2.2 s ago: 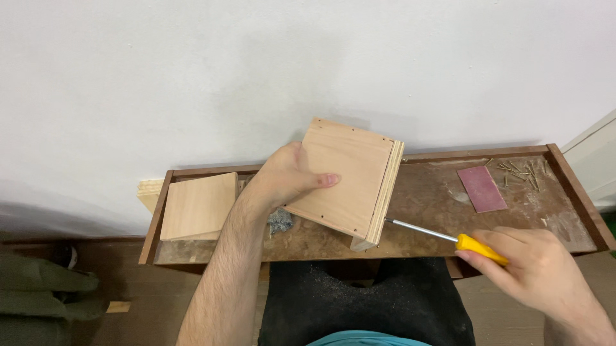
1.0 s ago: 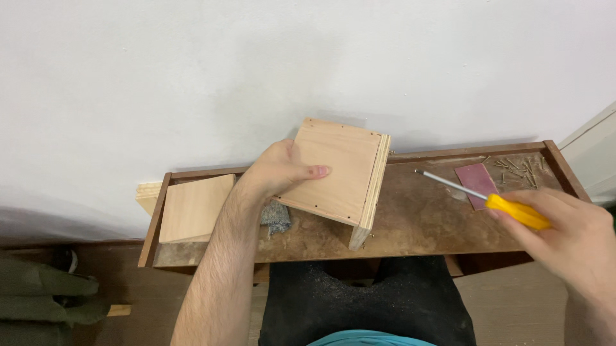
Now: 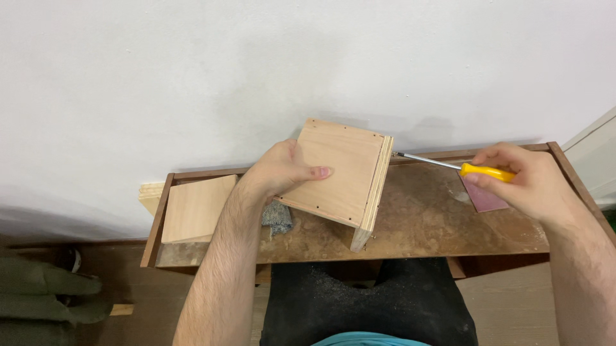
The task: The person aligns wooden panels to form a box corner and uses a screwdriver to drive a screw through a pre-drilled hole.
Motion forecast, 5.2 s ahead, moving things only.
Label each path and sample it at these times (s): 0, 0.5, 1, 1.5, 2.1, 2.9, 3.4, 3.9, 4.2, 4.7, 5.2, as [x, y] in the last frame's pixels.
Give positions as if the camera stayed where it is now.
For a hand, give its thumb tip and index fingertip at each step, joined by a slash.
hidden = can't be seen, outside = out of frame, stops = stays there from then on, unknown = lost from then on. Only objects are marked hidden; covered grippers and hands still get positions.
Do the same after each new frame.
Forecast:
left hand: [331, 171]/[318, 159] [331, 171]/[321, 157] [325, 171]/[318, 158] [327, 172]/[313, 161] [325, 172]/[310, 163] [329, 173]/[314, 161] [325, 172]/[310, 161] [327, 172]/[317, 161] [329, 172]/[323, 158] [336, 166]/[312, 150] [351, 154]/[302, 147]
right hand: [468, 180]/[475, 170] [478, 183]/[485, 164] [480, 188]/[492, 166] [491, 170]/[489, 173] [489, 175]/[497, 180] [494, 176]/[501, 183] [476, 186]/[479, 166] [470, 183]/[478, 168] [476, 174]/[467, 177] [454, 181]/[479, 171] [459, 172]/[474, 181]

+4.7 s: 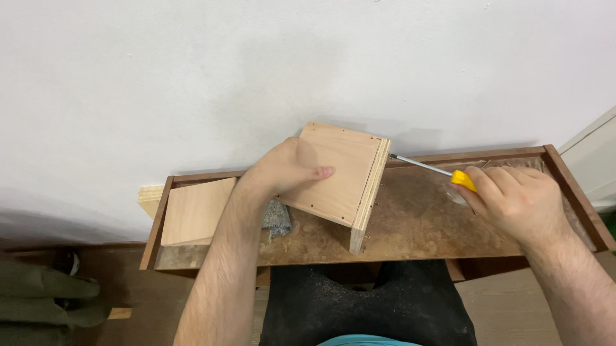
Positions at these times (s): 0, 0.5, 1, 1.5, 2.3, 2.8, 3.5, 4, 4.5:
yellow-handled screwdriver: [454, 176] [456, 173] [455, 176] [453, 178] [454, 174] [453, 180] [454, 181] [454, 181] [466, 179]
left hand: [334, 169]/[310, 153] [349, 157]/[300, 150] [348, 157]/[303, 151] [347, 158]/[305, 154] [347, 160]/[303, 152] [347, 160]/[303, 151] [350, 161]/[303, 153] [349, 160]/[306, 152] [344, 159]/[299, 153]
right hand: [451, 183]/[475, 173] [456, 174]/[471, 184] [450, 185]/[482, 187] [447, 186]/[483, 195] [446, 179]/[480, 188] [447, 185]/[462, 208] [446, 187]/[484, 203] [439, 188]/[479, 204] [449, 194]/[472, 209]

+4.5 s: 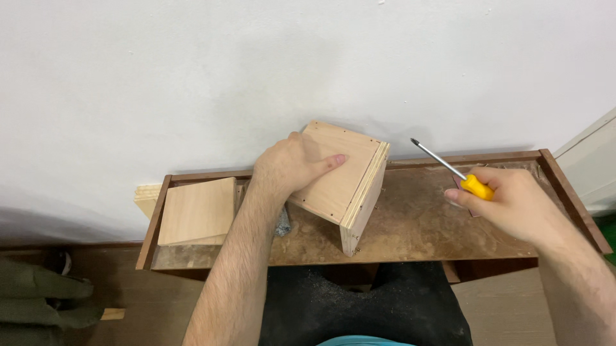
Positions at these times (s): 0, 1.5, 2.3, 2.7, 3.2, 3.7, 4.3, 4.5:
yellow-handled screwdriver: [466, 180] [418, 209] [415, 175] [418, 173] [450, 203] [442, 205] stops
L-shaped plywood corner assembly: [338, 180] [363, 212] [365, 202] [362, 202] stops
left hand: [346, 159]/[300, 152] [326, 155]/[326, 185] [340, 263]/[316, 222] [343, 268]/[315, 223] [287, 226]/[272, 209] [251, 223]/[217, 191] [214, 208]/[170, 193] [203, 208]/[164, 211]
right hand: [449, 194]/[471, 210] [408, 207]/[416, 203] [405, 181]/[418, 182] [407, 181]/[414, 176] [446, 211]/[457, 205] [439, 212]/[451, 209] [441, 242]/[443, 230] [449, 253]/[451, 244]

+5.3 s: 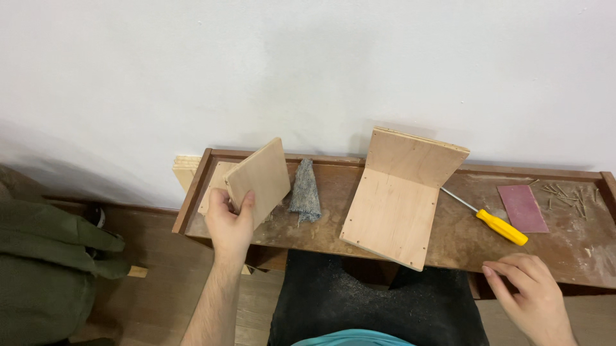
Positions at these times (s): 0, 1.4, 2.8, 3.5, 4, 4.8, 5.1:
L-shaped plywood corner assembly: [398, 194] [398, 194] [415, 169] [406, 165] [430, 170] [441, 176] [444, 180]
flat plywood panel: [259, 183] [371, 237] [373, 212] [386, 217] [408, 233] [389, 222] [393, 207]
left hand: [249, 194]/[235, 204] [351, 229]/[356, 216] [356, 198]/[352, 186] [367, 203]/[361, 193] [384, 213]/[383, 203] [368, 207]/[366, 198] [372, 190]/[369, 183]
right hand: [487, 271]/[488, 268] [393, 274]/[394, 274] [420, 213]/[426, 224] [432, 208]/[441, 216] [460, 196]/[473, 203] [456, 199]/[470, 206] [446, 197]/[466, 202]

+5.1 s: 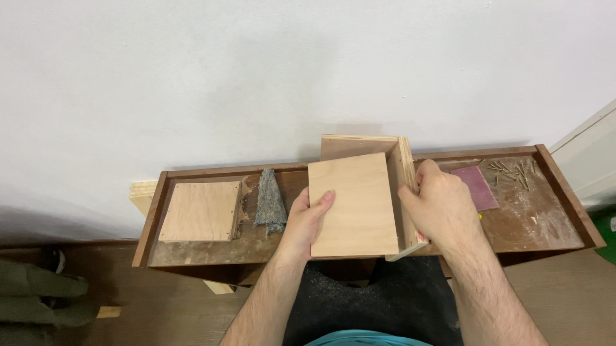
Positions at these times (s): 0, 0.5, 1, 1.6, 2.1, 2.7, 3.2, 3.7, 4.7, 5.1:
flat plywood panel: [352, 206] [354, 196] [359, 195] [360, 191] [360, 191] [359, 190] [360, 190] [359, 189] stops
left hand: [332, 191]/[330, 185] [338, 181]/[337, 179] [341, 184]/[341, 184] [342, 180]/[341, 178] [343, 177]/[341, 175] [342, 176]/[341, 175] [342, 176]/[340, 176] [343, 173]/[339, 173] [340, 168]/[335, 166] [341, 168]/[336, 166]
right hand: [401, 188]/[421, 191] [399, 183]/[419, 189] [412, 181]/[412, 186] stops

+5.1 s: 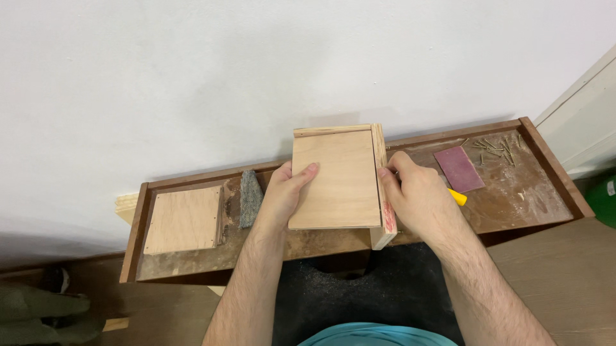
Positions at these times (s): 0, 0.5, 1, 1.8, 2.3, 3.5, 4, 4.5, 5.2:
right hand: [385, 173]/[389, 178] [394, 209]/[392, 201] [395, 210]/[389, 206] [394, 210]/[388, 208] [394, 210]/[388, 207] [392, 209]/[387, 209] [391, 210]/[387, 209] [391, 209]/[387, 209] [392, 197]/[389, 161]

